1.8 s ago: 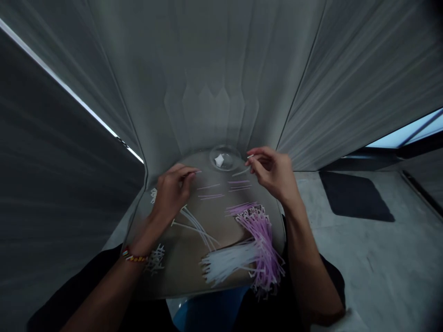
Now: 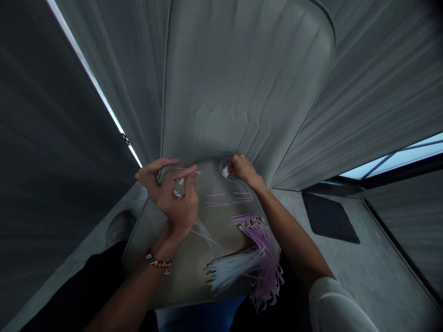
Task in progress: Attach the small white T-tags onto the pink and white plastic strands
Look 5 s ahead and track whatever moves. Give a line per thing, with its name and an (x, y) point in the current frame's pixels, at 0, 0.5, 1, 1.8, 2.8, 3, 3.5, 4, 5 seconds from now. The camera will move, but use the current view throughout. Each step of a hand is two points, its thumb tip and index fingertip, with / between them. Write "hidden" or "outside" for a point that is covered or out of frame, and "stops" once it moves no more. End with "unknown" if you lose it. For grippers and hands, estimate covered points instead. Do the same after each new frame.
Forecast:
white plastic strand with T-tag: (243, 186) (237, 185) (231, 190) (237, 218) (241, 221) (241, 220) (244, 224) (244, 220) (243, 224)
short pink plastic tube: (190, 172) (193, 171) (211, 173) (230, 186) (231, 196) (233, 200) (232, 202) (234, 199) (238, 204)
left hand: (193, 169)/(194, 169) (195, 169)/(196, 169) (212, 175)/(216, 174) (229, 188)/(233, 186) (231, 197)/(235, 197) (235, 201)/(237, 203) (236, 203)/(238, 204) (236, 199)/(240, 200) (242, 205)/(243, 207)
right hand: (233, 169)/(230, 168) (233, 169)/(230, 169) (240, 172)/(239, 170) (241, 206)/(237, 206) (246, 205)/(244, 207) (247, 206)/(246, 207) (246, 206)/(248, 209) (248, 203)/(248, 207) (248, 207)/(248, 211)

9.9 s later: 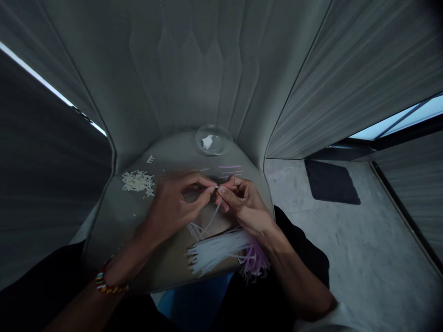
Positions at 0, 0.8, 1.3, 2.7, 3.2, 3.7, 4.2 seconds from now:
white plastic strand with T-tag: (215, 214) (215, 215) (218, 213) (223, 216) (221, 214) (221, 209) (221, 208)
short pink plastic tube: (210, 187) (211, 188) (212, 185) (213, 188) (213, 188) (213, 183) (220, 185)
left hand: (213, 189)/(217, 189) (210, 190)/(215, 190) (212, 185)/(217, 185) (213, 191)/(219, 193) (214, 189)/(219, 192) (213, 185)/(216, 185) (211, 180)/(210, 175)
right hand: (216, 188)/(220, 195) (215, 190)/(223, 195) (216, 186)/(224, 192) (216, 190)/(223, 197) (216, 189)/(222, 195) (219, 184)/(220, 185) (224, 188)/(220, 186)

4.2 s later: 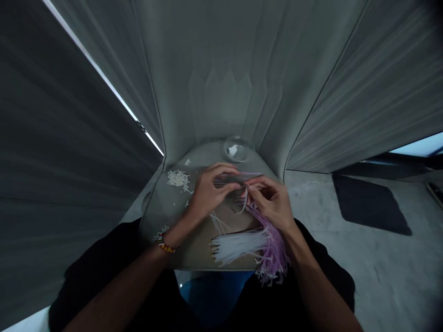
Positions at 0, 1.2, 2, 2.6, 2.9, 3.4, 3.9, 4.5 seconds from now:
white plastic strand with T-tag: (244, 204) (252, 183) (246, 168) (243, 165) (243, 165) (231, 178) (235, 198) (241, 202)
short pink plastic tube: (244, 184) (258, 171) hidden hidden hidden (248, 158) (250, 184) (250, 185)
short pink plastic tube: hidden (223, 169) (205, 158) (201, 157) (202, 158) (206, 154) (226, 169) (232, 175)
left hand: (236, 180)/(236, 176) (221, 170)/(225, 170) (210, 160)/(216, 160) (207, 157)/(213, 158) (208, 158)/(212, 158) (208, 157)/(213, 154) (227, 173)/(228, 171) (233, 176)/(235, 174)
right hand: (247, 187)/(244, 185) (265, 171)/(261, 169) (236, 147)/(232, 146) (234, 149)/(231, 151) (234, 148)/(231, 150) (242, 157)/(246, 156) (244, 183)/(246, 184) (242, 186)/(239, 183)

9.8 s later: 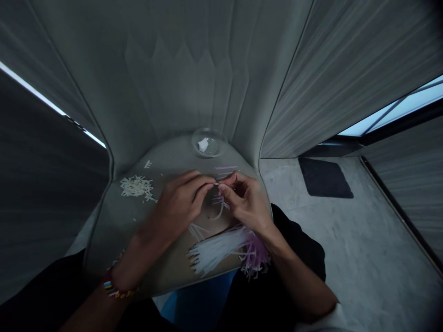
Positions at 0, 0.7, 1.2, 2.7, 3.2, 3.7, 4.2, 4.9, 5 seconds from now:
left hand: (212, 185)/(217, 186) (210, 189)/(216, 190) (210, 191)/(217, 191) (211, 186)/(217, 186) (211, 185)/(217, 184) (210, 186)/(216, 186) (211, 190)/(217, 192) stops
right hand: (216, 187)/(222, 191) (215, 190)/(220, 192) (213, 191)/(220, 192) (214, 189)/(219, 191) (216, 186)/(216, 183) (215, 187)/(219, 189) (215, 190)/(220, 192) stops

